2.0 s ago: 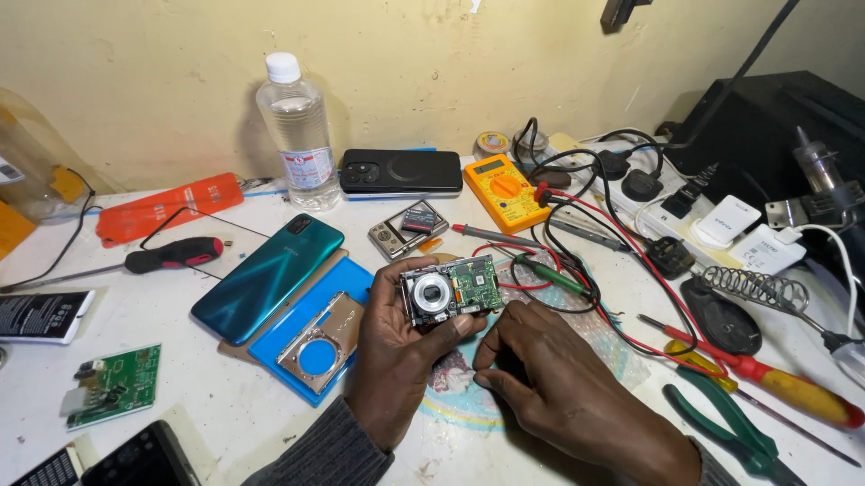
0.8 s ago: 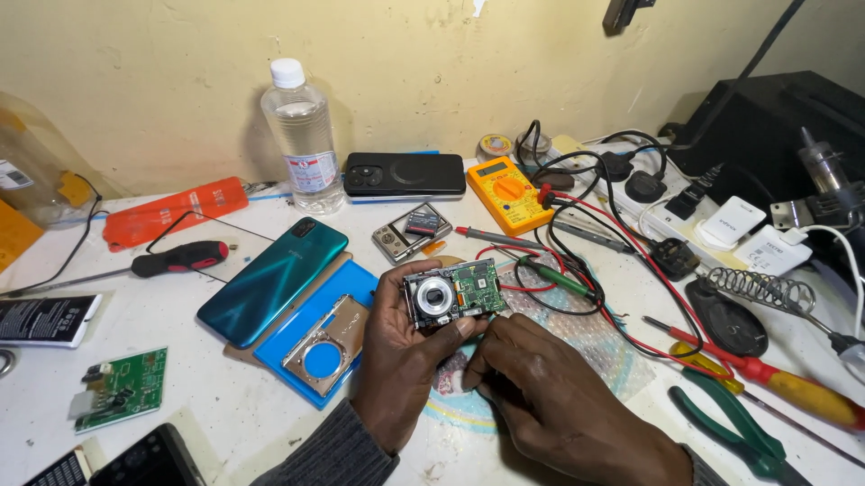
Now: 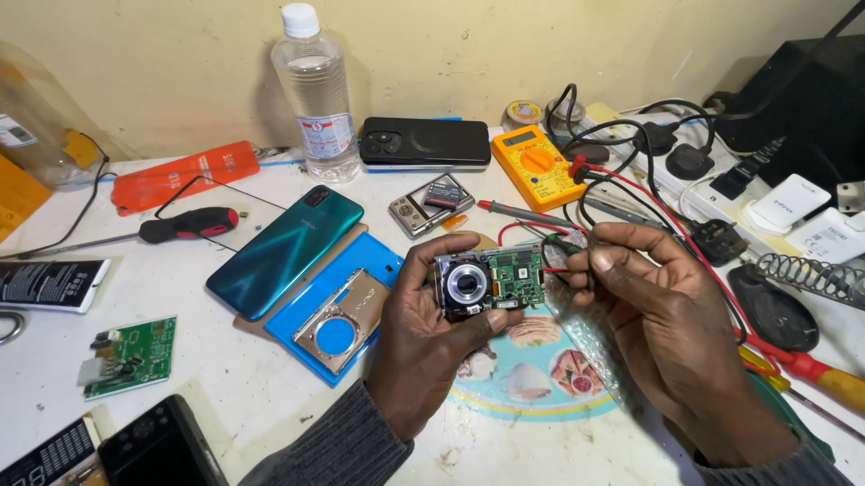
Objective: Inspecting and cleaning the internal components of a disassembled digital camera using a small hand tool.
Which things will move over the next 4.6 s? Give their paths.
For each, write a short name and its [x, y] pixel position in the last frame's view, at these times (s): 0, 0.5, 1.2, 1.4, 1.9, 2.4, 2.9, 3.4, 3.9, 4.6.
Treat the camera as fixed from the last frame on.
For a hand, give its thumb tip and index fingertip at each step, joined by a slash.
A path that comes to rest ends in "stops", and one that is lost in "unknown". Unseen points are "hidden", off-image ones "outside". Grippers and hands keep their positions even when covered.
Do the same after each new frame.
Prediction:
disassembled camera body with lens and circuit board: [489, 281] [503, 289] [490, 288] [508, 309] [509, 308] [520, 320] [522, 321] [519, 324] [492, 300] [483, 299]
green precision screwdriver: [568, 246] [568, 246] [568, 246] [568, 246] [568, 246] [568, 246] [568, 246] [568, 246] [568, 246] [586, 261]
thin metal pin: [589, 262] [601, 263] [568, 284] [559, 290] [535, 305] [551, 338] [550, 343] [550, 342] hidden hidden
left hand: [508, 316]/[477, 243] [522, 328]/[489, 261] [516, 327]/[467, 270] [467, 287]/[474, 291] [474, 292]/[478, 280] [484, 301]/[515, 268] [487, 303]/[516, 270] [484, 302]/[512, 276] [459, 275]/[516, 262] [464, 275]/[486, 265]
right hand: [596, 259]/[596, 233] [593, 282]/[608, 245] [548, 318]/[579, 311] [556, 307]/[594, 297] [543, 328]/[559, 311] [570, 372]/[555, 341] [571, 392]/[555, 348] [573, 386]/[551, 345] [591, 272]/[616, 259] [587, 273]/[588, 247]

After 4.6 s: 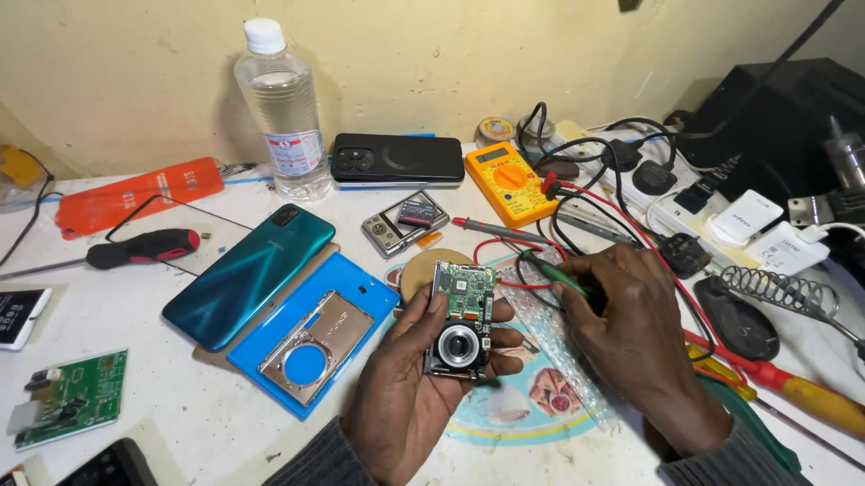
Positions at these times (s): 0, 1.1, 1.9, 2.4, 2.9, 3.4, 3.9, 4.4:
disassembled camera body with lens and circuit board: [459, 320] [451, 307] [447, 307] [447, 307] [445, 309] [451, 310] [448, 310] [457, 306]
green precision screwdriver: [560, 277] [594, 315] [581, 337] [588, 318] [582, 340] [587, 306] [602, 314] [599, 308]
left hand: [439, 296]/[461, 284] [422, 291]/[438, 251] [432, 297]/[451, 267] [434, 297]/[452, 266] [434, 297]/[449, 264] [439, 300]/[454, 267] [437, 298]/[450, 272] [442, 302]/[462, 261]
right hand: [561, 289]/[561, 263] [558, 316]/[557, 300] [538, 332]/[541, 308] [550, 311]/[544, 306] [537, 334]/[541, 313] [557, 301]/[544, 300] [572, 307]/[564, 302] [569, 304]/[568, 298]

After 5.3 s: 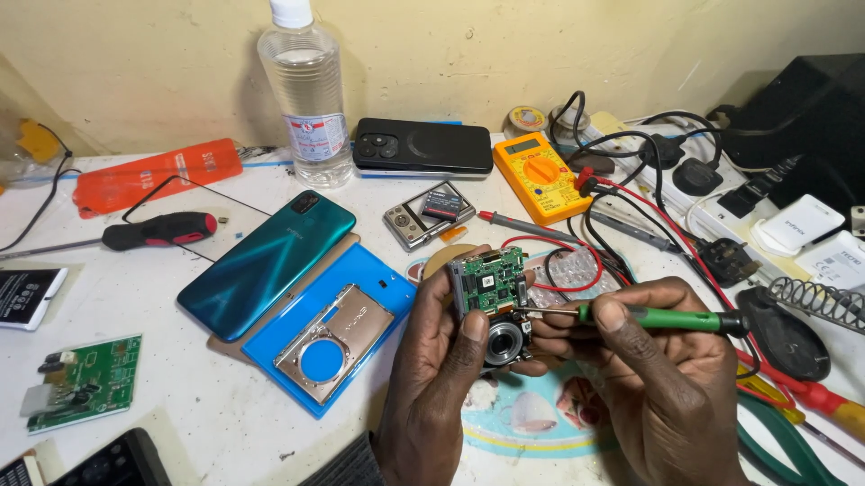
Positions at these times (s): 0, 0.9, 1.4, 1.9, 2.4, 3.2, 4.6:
disassembled camera body with lens and circuit board: [492, 308] [500, 310] [504, 312] [511, 315] [498, 317] [508, 323] [493, 327]
green precision screwdriver: [646, 317] [619, 415] [616, 413] [607, 415] [636, 413] [646, 377] [618, 346]
left hand: [475, 313]/[481, 251] [479, 308]/[493, 246] [487, 312]/[496, 247] [494, 316]/[507, 250] [466, 306]/[490, 270] [475, 306]/[517, 273] [459, 301]/[492, 269]
right hand: [607, 309]/[610, 306] [543, 366]/[573, 351] [542, 355]/[567, 349] [546, 361]/[565, 357] [542, 365]/[572, 359] [560, 360]/[596, 356] [576, 362]/[588, 337]

